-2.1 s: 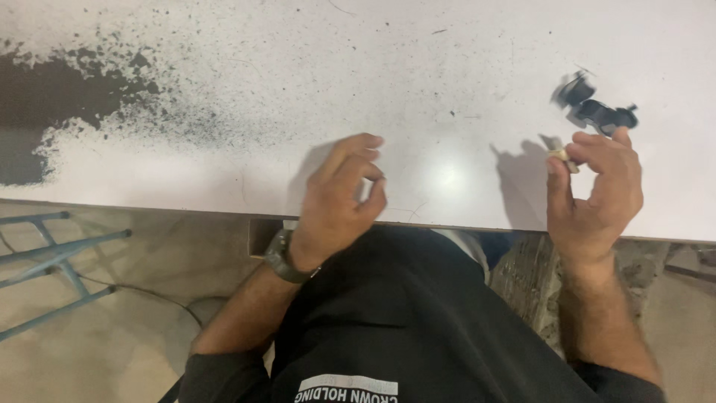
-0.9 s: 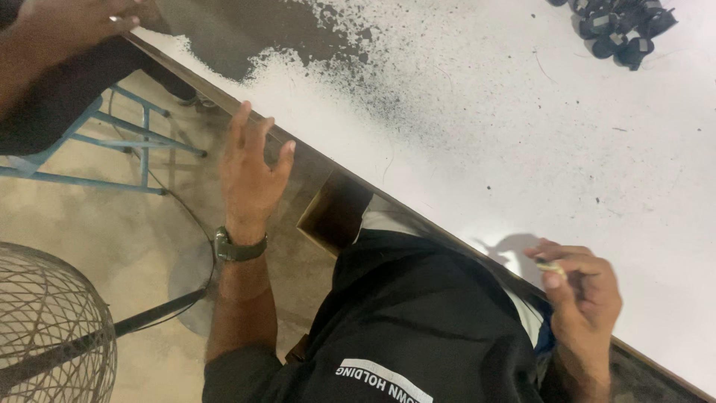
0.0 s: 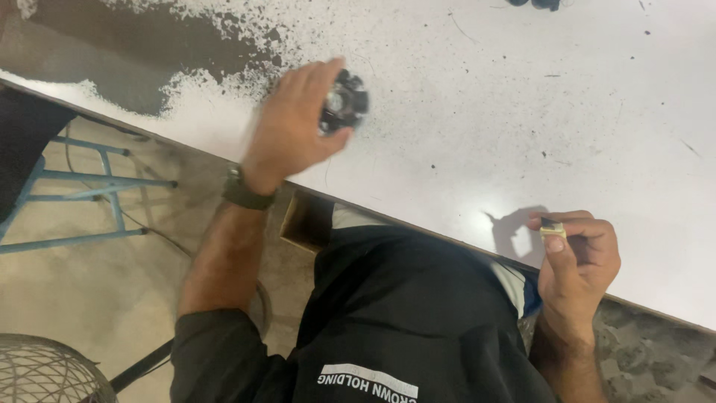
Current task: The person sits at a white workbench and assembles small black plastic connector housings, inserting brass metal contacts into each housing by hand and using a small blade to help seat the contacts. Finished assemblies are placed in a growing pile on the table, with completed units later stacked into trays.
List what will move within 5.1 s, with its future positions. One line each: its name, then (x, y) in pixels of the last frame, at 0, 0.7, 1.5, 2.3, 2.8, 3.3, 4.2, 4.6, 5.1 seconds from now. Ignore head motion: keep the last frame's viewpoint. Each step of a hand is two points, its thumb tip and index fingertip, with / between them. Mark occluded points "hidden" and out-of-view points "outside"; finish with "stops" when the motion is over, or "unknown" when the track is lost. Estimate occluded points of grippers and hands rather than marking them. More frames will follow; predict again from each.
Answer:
small blade with taped handle: (552, 228) (515, 231) (498, 237) (495, 239) (496, 235) (502, 240) (502, 236) stops
black round stator core with metal hub: (341, 102) (476, 208) stops
left hand: (356, 134)/(339, 53) (475, 225)/(484, 198) (471, 217)/(473, 203) (469, 215)/(473, 202) (479, 219)/(479, 208) (472, 214)/(469, 207) (472, 221)/(471, 208) (471, 216)/(472, 203) (473, 225)/(472, 214)
right hand: (552, 235)/(559, 234) (511, 238)/(540, 230) (490, 234)/(501, 228) (487, 233)/(499, 229) (488, 229)/(499, 222) (492, 237)/(512, 233) (492, 233)/(509, 231) (488, 235)/(502, 230) (488, 229)/(499, 224)

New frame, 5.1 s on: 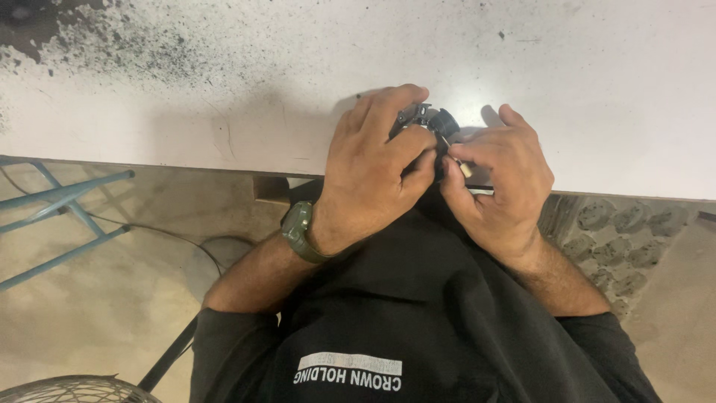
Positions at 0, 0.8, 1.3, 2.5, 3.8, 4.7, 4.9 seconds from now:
small blade with taped handle: (459, 161) (464, 167) (465, 165) (468, 158) (519, 125) (471, 150) (452, 162)
black round stator core with metal hub: (427, 139) (431, 138) (432, 140) (433, 141) (431, 147) (436, 153) (439, 153)
left hand: (429, 156)/(423, 144) (427, 144)/(419, 136) (426, 145)/(427, 133) (428, 148)/(430, 129) (424, 132)/(435, 92) (421, 137)/(426, 123) (420, 137)/(422, 128)
right hand: (448, 155)/(458, 149) (453, 165)/(475, 165) (455, 161)/(474, 161) (458, 152)/(474, 151) (524, 139)/(526, 139) (464, 156)/(484, 148) (451, 168)/(460, 165)

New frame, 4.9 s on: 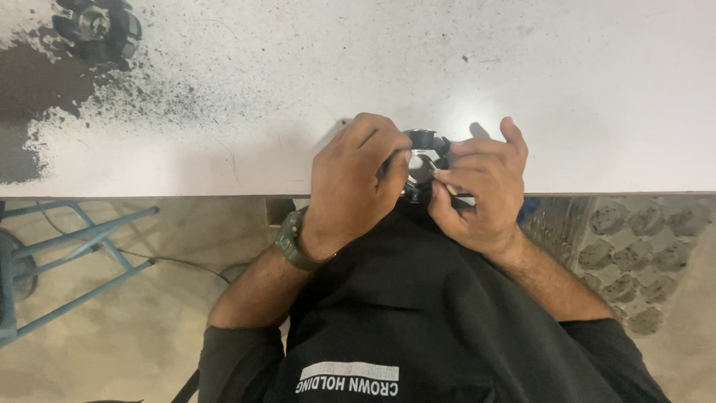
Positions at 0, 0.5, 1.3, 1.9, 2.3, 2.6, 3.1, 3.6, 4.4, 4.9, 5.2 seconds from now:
small blade with taped handle: (437, 174) (435, 173) (432, 166) (516, 117) (521, 116) (521, 125) (454, 159) (439, 167) stops
black round stator core with metal hub: (418, 166) (417, 165) (416, 168) (561, 69) (566, 64) stops
black round stator core with metal hub: (96, 27) (96, 27) (88, 26) (83, 26) (228, 75) (375, 139) (403, 156) (397, 156) stops
left hand: (402, 153)/(403, 145) (397, 165)/(395, 154) (405, 176)/(405, 167) (168, 41)/outside (299, 144)/(222, 34) (403, 174)/(376, 80) (413, 171)/(411, 145) (405, 158)/(401, 147) (411, 154)/(405, 147) (404, 153)/(397, 143) (403, 154)/(401, 144)
right hand: (437, 179)/(444, 176) (435, 173)/(440, 170) (438, 174)/(439, 173) (519, 131)/(527, 124) (527, 128)/(538, 125) (528, 135)/(540, 130) (452, 164)/(462, 152) (430, 170)/(441, 158) (428, 168)/(435, 155) (434, 169)/(443, 161) (432, 170)/(437, 161)

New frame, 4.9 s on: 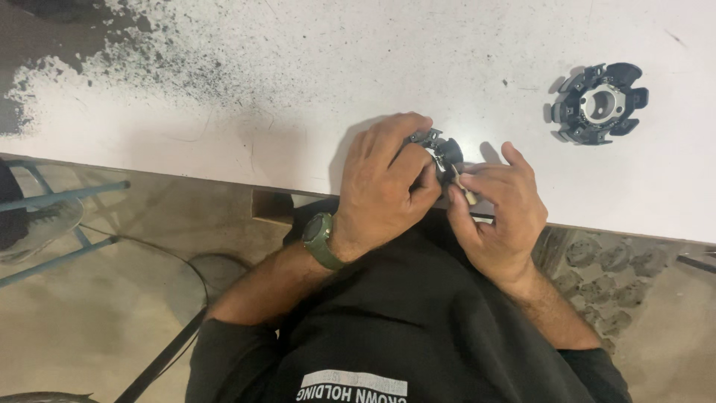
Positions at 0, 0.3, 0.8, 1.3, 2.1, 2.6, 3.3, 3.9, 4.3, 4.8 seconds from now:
small blade with taped handle: (464, 187) (460, 187) (470, 191) (458, 188) (465, 178) (467, 173) (453, 184) (452, 188) (451, 188) (444, 183)
black round stator core with metal hub: (432, 163) (432, 163) (433, 169) (432, 171) (429, 171) (428, 174) (437, 182) stops
left hand: (429, 165)/(425, 154) (428, 166)/(431, 156) (435, 169)/(429, 161) (424, 167)/(421, 161) (424, 174)/(417, 154) (427, 165)/(432, 142) (421, 174)/(424, 158) (422, 182)/(423, 165) (419, 180)/(421, 167) (419, 185)/(418, 174)
right hand: (454, 185)/(469, 179) (451, 186)/(462, 178) (460, 186)/(475, 183) (448, 189)/(460, 182) (459, 176)/(470, 168) (457, 171)/(470, 165) (450, 187)/(459, 183) (450, 190)/(459, 190) (450, 193)/(458, 191) (443, 191)/(452, 191)

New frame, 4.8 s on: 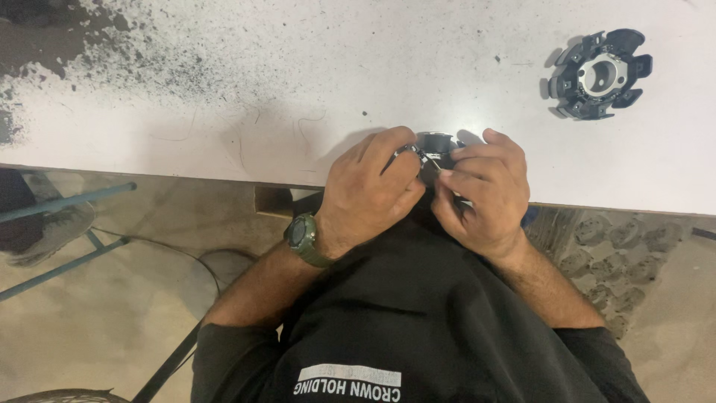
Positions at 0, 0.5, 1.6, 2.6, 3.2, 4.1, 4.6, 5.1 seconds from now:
small blade with taped handle: (440, 169) (508, 148) (593, 160) (460, 162) (459, 165) (457, 165) (459, 164) (463, 168)
black round stator core with metal hub: (432, 165) (481, 146) (588, 111) stops
left hand: (414, 173)/(412, 161) (273, 75)/(238, 46) (424, 195)/(445, 115) (425, 156)/(418, 142) (420, 148)/(420, 139) (417, 149)/(418, 139) (419, 148)/(418, 144) (413, 139)/(405, 130)
right hand: (439, 177)/(448, 177) (501, 148)/(512, 147) (593, 169)/(621, 168) (451, 164)/(462, 150) (450, 163)/(459, 155) (446, 164)/(458, 156) (448, 163)/(457, 155) (457, 163)/(465, 159)

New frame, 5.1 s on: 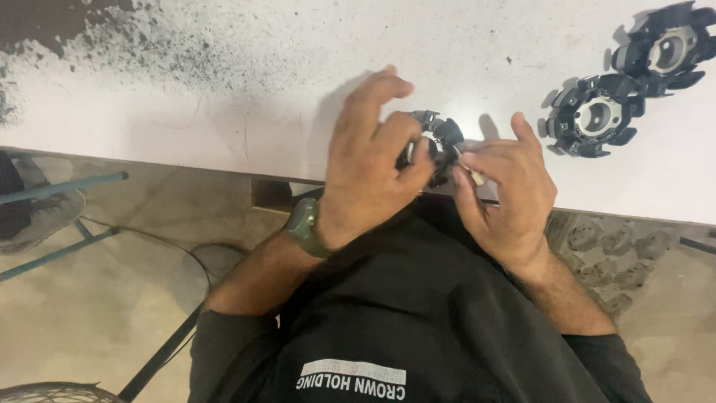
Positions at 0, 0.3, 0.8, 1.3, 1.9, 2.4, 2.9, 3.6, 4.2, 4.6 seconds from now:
small blade with taped handle: (470, 168) (473, 153) (472, 150) (470, 151) (463, 147) (442, 162) (441, 164) (552, 165) (670, 166) outside
black round stator core with metal hub: (431, 148) (430, 155) (429, 155) (424, 157) (425, 157) (428, 160) (429, 161) (420, 145) (429, 150) (620, 120)
left hand: (421, 137)/(415, 127) (426, 148)/(426, 117) (424, 147)/(422, 125) (429, 117)/(423, 114) (409, 162)/(413, 151) (413, 149)/(410, 138) (404, 160)/(406, 146) (392, 148)/(396, 133) (448, 185)/(459, 109) (593, 170)/(675, 98)
right hand: (463, 163)/(472, 159) (465, 150)/(478, 142) (461, 148)/(475, 138) (454, 147)/(468, 140) (452, 144)/(466, 134) (440, 169)/(453, 165) (439, 171)/(450, 167) (428, 167)/(430, 148) (652, 179)/(695, 181) outside

